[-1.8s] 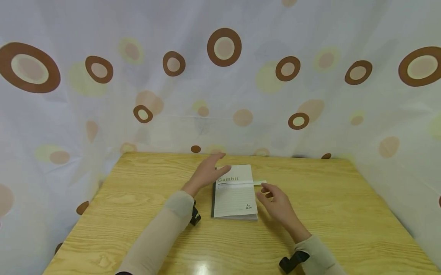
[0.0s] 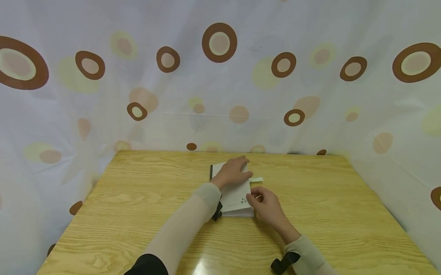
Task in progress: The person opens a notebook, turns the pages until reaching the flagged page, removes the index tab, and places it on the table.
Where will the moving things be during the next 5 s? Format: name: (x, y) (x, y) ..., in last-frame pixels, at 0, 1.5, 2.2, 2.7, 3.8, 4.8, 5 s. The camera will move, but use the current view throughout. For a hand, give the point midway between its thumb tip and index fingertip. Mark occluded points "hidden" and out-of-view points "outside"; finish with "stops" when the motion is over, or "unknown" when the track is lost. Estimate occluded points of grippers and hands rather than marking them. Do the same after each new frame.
white lined notebook: (231, 189) (226, 190) (220, 189) (215, 189) (210, 189) stops
left hand: (257, 165) (229, 150) (211, 157) (200, 164) (187, 179) unknown
right hand: (254, 192) (230, 180) (232, 179) (240, 172) (244, 168) (247, 172) (247, 171)

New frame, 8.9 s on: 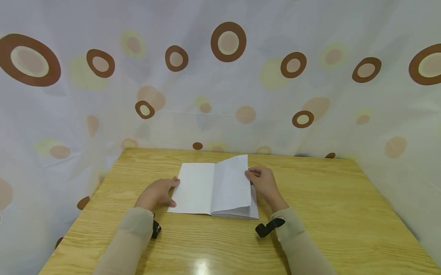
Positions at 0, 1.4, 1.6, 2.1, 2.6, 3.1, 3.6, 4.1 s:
right hand: (253, 170) (240, 170) (236, 172) (228, 179) (224, 185) (215, 192) (213, 197) (213, 198)

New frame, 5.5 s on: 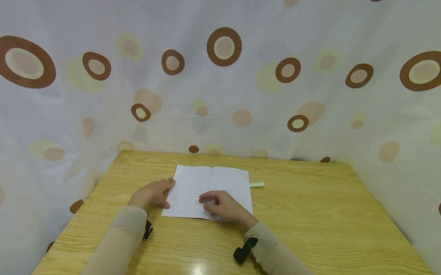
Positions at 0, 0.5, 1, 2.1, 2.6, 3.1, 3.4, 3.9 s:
right hand: (210, 200) (217, 193) (225, 182) (244, 175) (247, 177) (249, 179) stops

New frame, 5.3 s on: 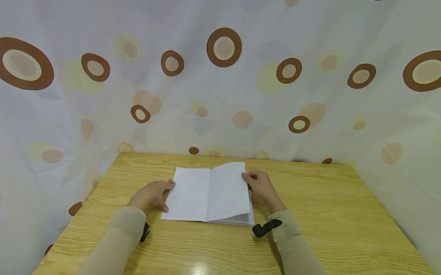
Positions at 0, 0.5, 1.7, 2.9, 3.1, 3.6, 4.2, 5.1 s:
right hand: (250, 176) (249, 175) (247, 171) (239, 177) (238, 176) (231, 176) (221, 184) (210, 192)

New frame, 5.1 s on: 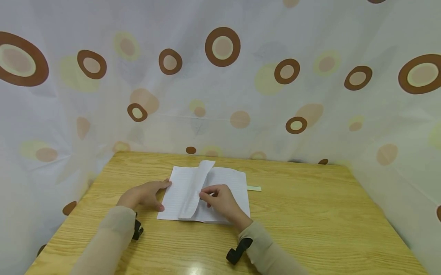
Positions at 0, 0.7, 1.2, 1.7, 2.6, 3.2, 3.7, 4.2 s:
left hand: (178, 194) (178, 185) (179, 184) (179, 189) stops
right hand: (208, 192) (203, 202) (203, 204) (202, 205) (205, 201) (214, 191) (224, 183) (233, 179)

